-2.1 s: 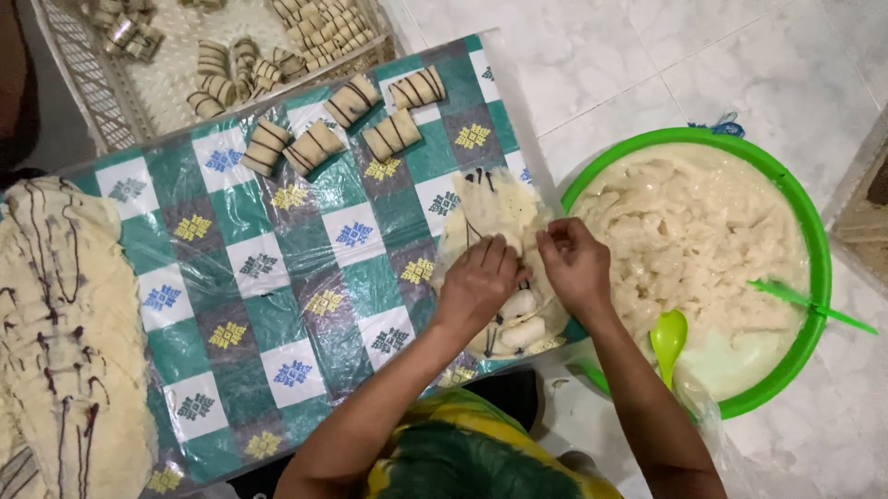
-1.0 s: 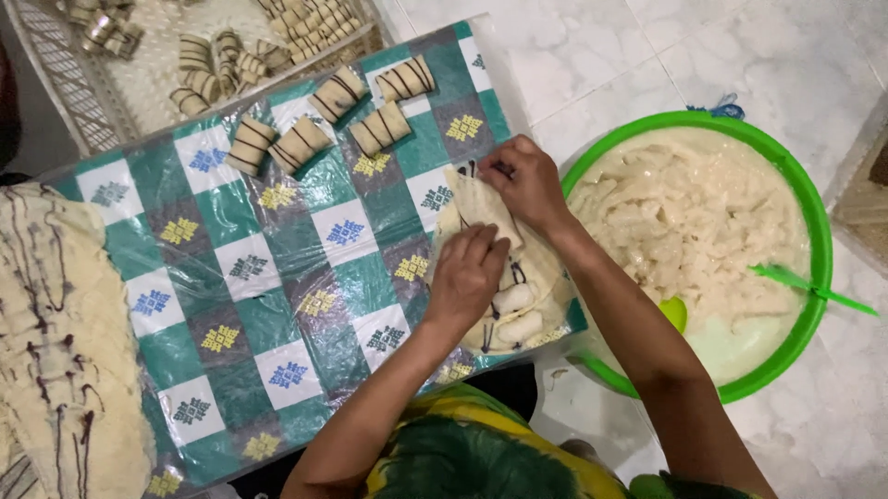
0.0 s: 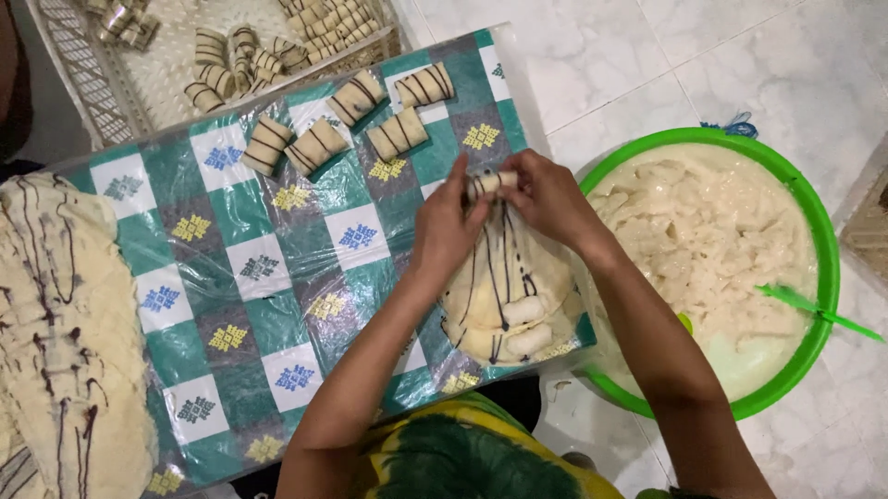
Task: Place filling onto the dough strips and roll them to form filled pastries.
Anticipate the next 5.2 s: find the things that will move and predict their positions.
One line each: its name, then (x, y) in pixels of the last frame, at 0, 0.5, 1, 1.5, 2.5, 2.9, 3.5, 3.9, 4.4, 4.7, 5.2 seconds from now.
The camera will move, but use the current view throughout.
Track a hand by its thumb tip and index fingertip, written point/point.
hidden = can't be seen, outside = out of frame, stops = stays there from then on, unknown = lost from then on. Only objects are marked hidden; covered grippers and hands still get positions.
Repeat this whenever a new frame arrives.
chocolate-striped pastry wrapper: (491, 184) (494, 161) (445, 145) stops
chocolate-striped pastry wrapper: (504, 284) (504, 284) (509, 265) (510, 257) (512, 260) (517, 248) (506, 244) (507, 238) (502, 230) (512, 208) (449, 204)
pale piece of filling: (523, 310) (523, 310) (523, 310) (518, 286) hidden hidden hidden hidden hidden hidden hidden
left hand: (490, 200)/(467, 154) (506, 144)/(499, 148) (502, 328)/(496, 332) (498, 289)/(490, 291) (479, 301)/(463, 321) (541, 304)/(529, 282) (525, 284)/(531, 270) (522, 291)/(524, 270) (501, 257)/(503, 209) (494, 217)/(486, 177) (465, 217)/(484, 196)
right hand: (498, 199)/(503, 168) (559, 205)/(550, 204) (559, 319)/(558, 312) (528, 303)/(539, 276) (556, 275)/(578, 285) (561, 271)/(570, 270) (518, 215)/(520, 202) (524, 203)/(519, 199) (519, 237)/(519, 221) (516, 218)/(524, 181) (558, 339)/(557, 326)

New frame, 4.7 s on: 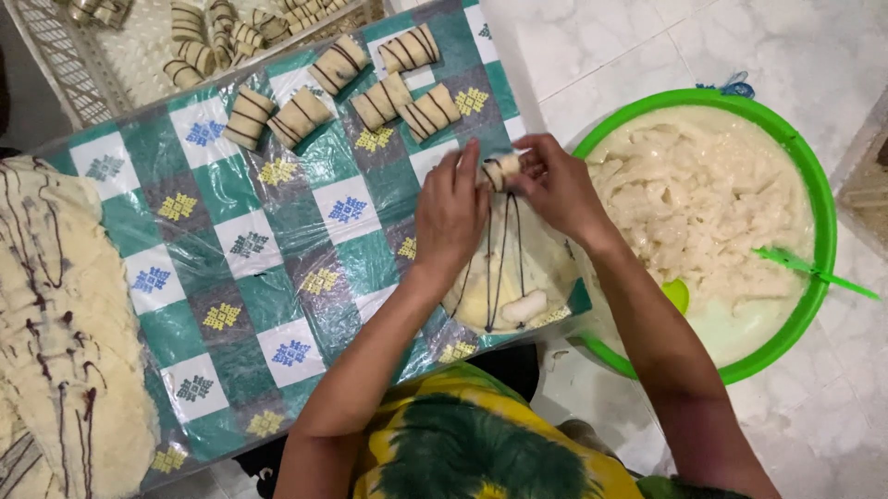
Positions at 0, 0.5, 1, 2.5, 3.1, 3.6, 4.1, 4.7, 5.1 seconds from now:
chocolate-striped pastry wrapper: (502, 172) (437, 170) (430, 177) stops
chocolate-striped pastry wrapper: (505, 266) (505, 266) (510, 259) (520, 240) (510, 240) stops
left hand: (484, 182)/(473, 140) (455, 183)/(473, 160) (510, 317)/(496, 318) (532, 301)/(524, 281) (522, 283)/(531, 271) (521, 281)/(531, 253) (544, 299)/(572, 279) (520, 284)/(527, 276) (522, 286)/(529, 273)
right hand: (506, 183)/(513, 144) (552, 301)/(551, 289) (538, 311)/(543, 299) (550, 280)/(554, 279) (517, 216)/(519, 198) (525, 208)/(521, 204) (546, 293)/(551, 261) (572, 264)/(565, 255) (529, 264)/(537, 264)

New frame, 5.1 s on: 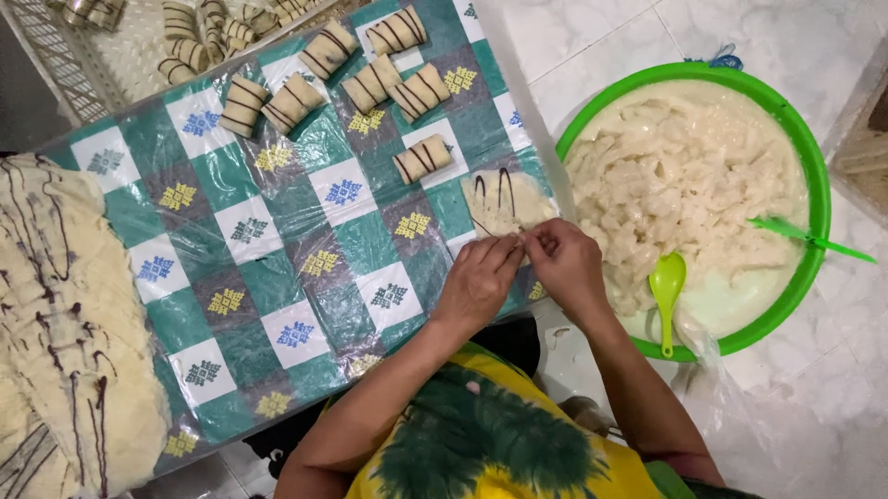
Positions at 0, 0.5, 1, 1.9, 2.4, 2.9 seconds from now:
left hand: (517, 260)/(524, 247) (516, 261)/(524, 248) (508, 229)/(505, 218) (492, 229)/(492, 218) (520, 256)/(526, 247) (508, 273)/(510, 251)
right hand: (523, 238)/(531, 239) (529, 229)/(528, 224) (603, 320)/(601, 305) (522, 266)/(526, 257) (511, 186)/(513, 169) (515, 181)/(511, 175)

